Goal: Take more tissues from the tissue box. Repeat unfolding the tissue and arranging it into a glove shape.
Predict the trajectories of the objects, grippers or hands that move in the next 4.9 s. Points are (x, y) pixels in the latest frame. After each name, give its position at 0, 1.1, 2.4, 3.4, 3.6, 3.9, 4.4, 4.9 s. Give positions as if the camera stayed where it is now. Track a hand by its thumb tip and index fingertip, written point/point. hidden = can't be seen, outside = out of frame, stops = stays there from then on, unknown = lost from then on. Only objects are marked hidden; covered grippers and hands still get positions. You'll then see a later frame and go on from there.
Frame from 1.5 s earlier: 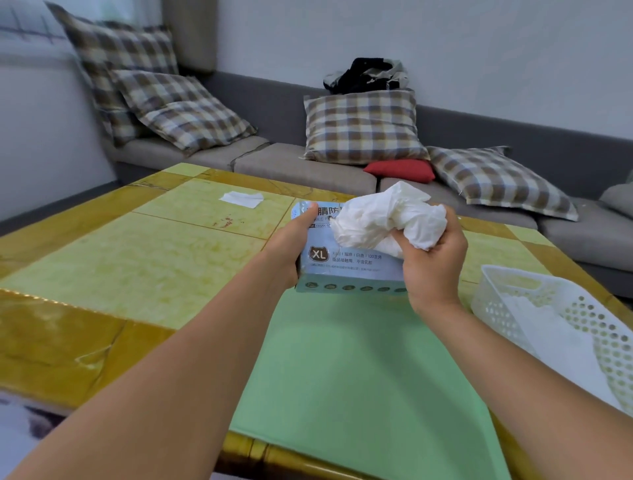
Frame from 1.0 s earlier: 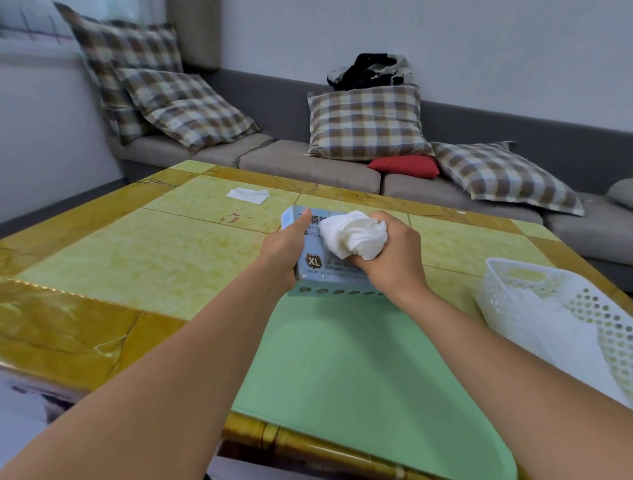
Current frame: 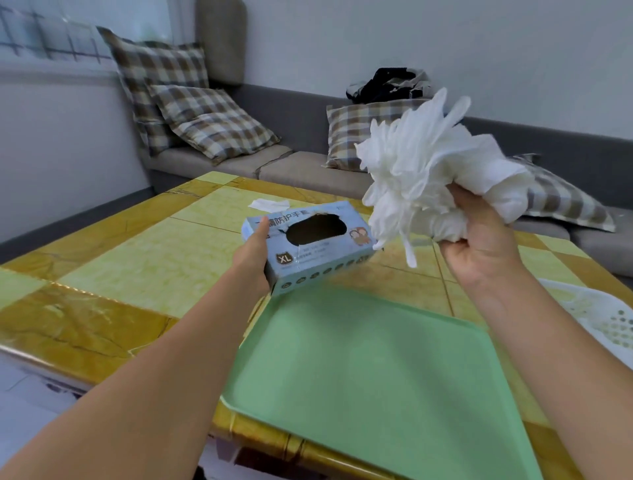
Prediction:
light blue cardboard box: (312, 245) (231, 265) stops
bunch of white gloves: (433, 176) (323, 332) (317, 334) (318, 336) (319, 334) (381, 347) stops
thin white glove: hidden hidden hidden hidden (381, 371) (436, 323) (483, 348) (461, 361)
left hand: (267, 217)/(277, 237) (326, 315)/(300, 274) (286, 329)/(309, 285) (285, 277)/(286, 276) (280, 278)/(283, 265) (333, 263)/(324, 237) (446, 305)/(465, 309) (430, 314)/(455, 304)
right hand: (440, 188)/(442, 176) (325, 301)/(337, 289) (334, 303)/(335, 276) (370, 341)/(362, 322) (428, 365)/(408, 357) (449, 285)/(431, 293) (474, 294)/(466, 286) (480, 290)/(485, 289)

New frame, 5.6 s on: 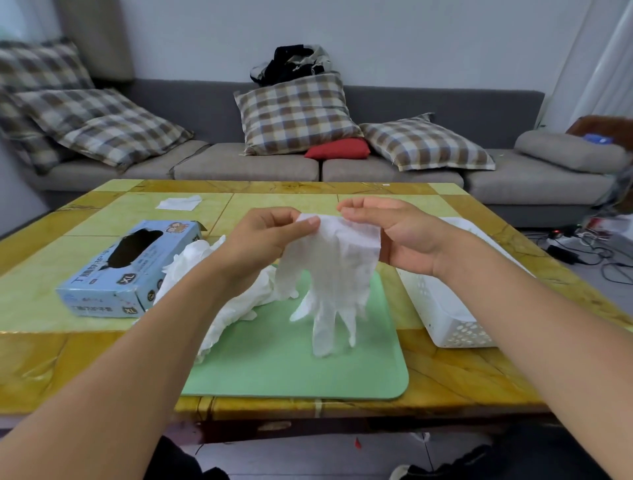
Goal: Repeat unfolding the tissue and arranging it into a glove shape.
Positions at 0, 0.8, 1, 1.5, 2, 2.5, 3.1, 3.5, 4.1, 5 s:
thin white glove: (331, 269) (340, 288) (343, 306) (336, 306) (346, 334) (347, 333) (346, 330) (347, 330) (346, 339) (346, 339)
left hand: (320, 224)/(315, 238) (318, 316)/(324, 311) (314, 336)/(321, 333) (330, 375)/(323, 367) (347, 355)/(332, 307) (342, 361)/(332, 302) (343, 356)/(336, 295) (343, 352)/(338, 294) (247, 273)/(247, 229) (222, 294)/(206, 239)
right hand: (340, 222)/(336, 213) (355, 314)/(338, 305) (366, 345)/(348, 341) (353, 362)/(350, 358) (344, 297)/(368, 295) (362, 288)/(361, 283) (382, 286)/(377, 283) (342, 293)/(336, 284) (287, 273)/(285, 267) (312, 224)/(313, 223)

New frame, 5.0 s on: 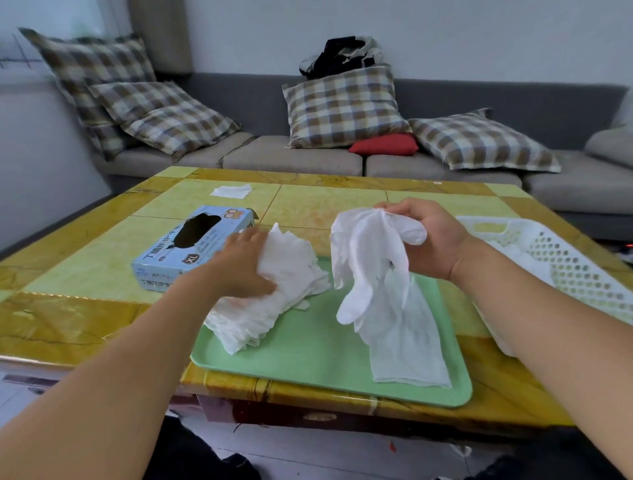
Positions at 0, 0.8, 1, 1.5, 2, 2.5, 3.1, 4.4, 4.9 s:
thin white glove: (405, 336) (405, 336) (405, 336) (405, 336) (405, 336) (405, 336) (405, 336) (405, 336) (430, 290)
thin white glove: (371, 257) (397, 241) (404, 235) (394, 240) (397, 238) (399, 279) (403, 258) (405, 318) (423, 283)
left hand: (280, 280)/(266, 225) (396, 191)/(407, 204) (409, 189)/(420, 204) (394, 165)/(399, 187) (383, 193)/(399, 196) (384, 226)/(381, 238) (399, 277)/(401, 273) (396, 377)/(395, 355) (420, 270)/(409, 265)
right hand: (382, 216)/(383, 215) (429, 234)/(420, 245) (406, 238)/(402, 192) (405, 199)/(399, 199) (418, 212)/(410, 202) (420, 238)/(413, 240) (419, 272)/(416, 271) (440, 398)/(438, 366) (447, 253)/(447, 254)

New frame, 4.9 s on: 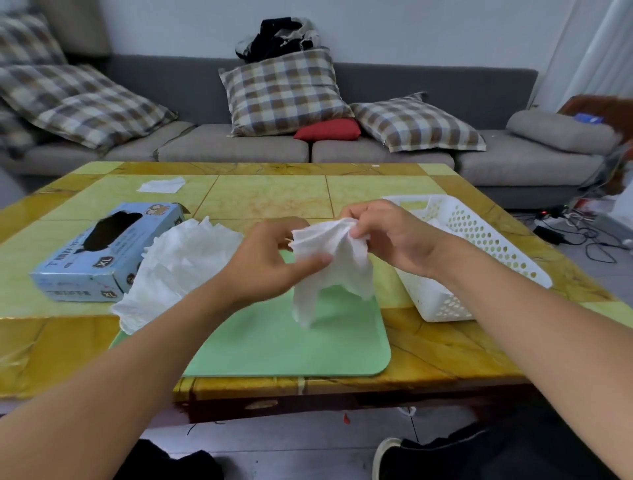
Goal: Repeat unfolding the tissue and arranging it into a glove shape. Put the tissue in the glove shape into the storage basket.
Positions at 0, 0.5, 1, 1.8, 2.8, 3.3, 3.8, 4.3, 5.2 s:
thin white glove: (333, 269) (311, 246) (446, 179) (453, 169) (440, 272) hidden hidden hidden hidden
thin white glove: (331, 263) (311, 240) (444, 173) (453, 164) (439, 268) hidden hidden hidden hidden
thin white glove: hidden hidden hidden hidden hidden hidden hidden (218, 270) (281, 251)
left hand: (328, 252)/(320, 247) (298, 168)/(308, 181) (437, 96)/(441, 105) (446, 158)/(442, 167) (433, 286)/(455, 293) (277, 227)/(276, 221) (202, 305)/(199, 243) (192, 321)/(188, 230) (278, 202)/(276, 206)
right hand: (350, 232)/(351, 233) (329, 193)/(319, 186) (478, 98)/(468, 88) (468, 165)/(468, 144) (454, 299)/(424, 263) (316, 236)/(306, 228) (196, 277)/(199, 258) (236, 302)/(233, 302) (294, 173)/(273, 203)

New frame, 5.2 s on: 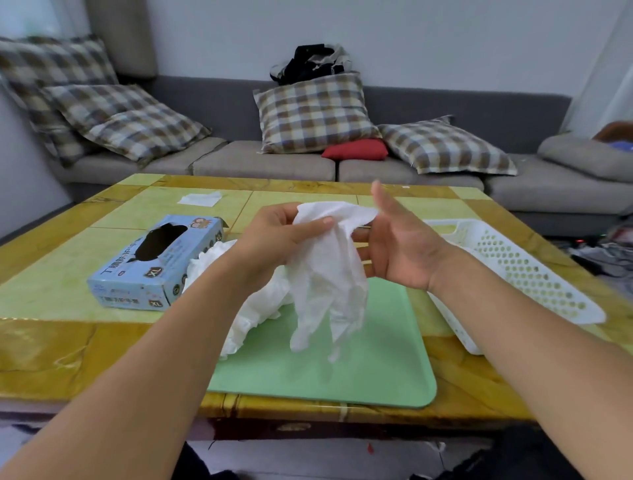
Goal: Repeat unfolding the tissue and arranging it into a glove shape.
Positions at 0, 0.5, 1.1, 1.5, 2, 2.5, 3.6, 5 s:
thin white glove: (326, 272) (339, 255) (362, 195) (352, 319) (355, 323) (349, 326) (356, 348) (356, 348)
thin white glove: hidden hidden hidden hidden hidden hidden (245, 286) (356, 266)
left hand: (330, 225)/(325, 228) (330, 225)/(335, 218) (339, 192)/(343, 187) (322, 342)/(331, 341) (345, 360)/(335, 335) (349, 377)/(333, 375) (218, 310)/(233, 256) (350, 216)/(345, 211)
right hand: (353, 199)/(323, 225) (366, 209)/(358, 211) (391, 189)/(385, 183) (386, 347)/(373, 344) (361, 347)/(357, 324) (370, 381)/(374, 376) (259, 331)/(254, 323) (370, 229)/(351, 222)

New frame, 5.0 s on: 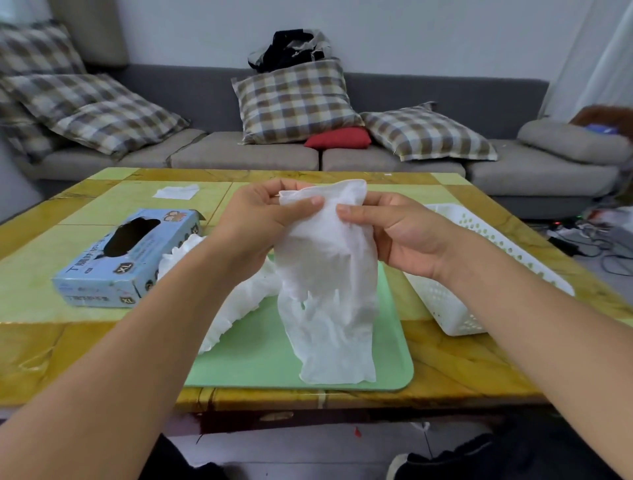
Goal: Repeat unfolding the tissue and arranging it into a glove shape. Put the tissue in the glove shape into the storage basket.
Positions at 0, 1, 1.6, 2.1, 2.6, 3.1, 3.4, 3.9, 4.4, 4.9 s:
thin white glove: (334, 346) (334, 346) (334, 346) (334, 346) (326, 315) (331, 269) (381, 203) (499, 219) (463, 219) (465, 262)
thin white glove: (328, 252) (332, 281) (332, 318) (332, 318) (326, 311) (333, 263) (380, 198) (495, 214) (461, 215) (463, 258)
left hand: (321, 202)/(315, 197) (318, 312)/(320, 307) (308, 369)/(315, 354) (320, 379)/(318, 362) (334, 374)/(326, 323) (328, 188)/(341, 200) (357, 152)/(378, 152) (465, 135)/(474, 150) (447, 234)/(430, 243) (446, 278)/(463, 273)
right hand: (340, 214)/(323, 208) (355, 312)/(352, 308) (367, 368)/(356, 354) (360, 381)/(356, 366) (350, 333)/(348, 330) (349, 228)/(334, 222) (408, 164)/(393, 156) (524, 137)/(507, 139) (484, 233)/(479, 221) (492, 295)/(481, 286)

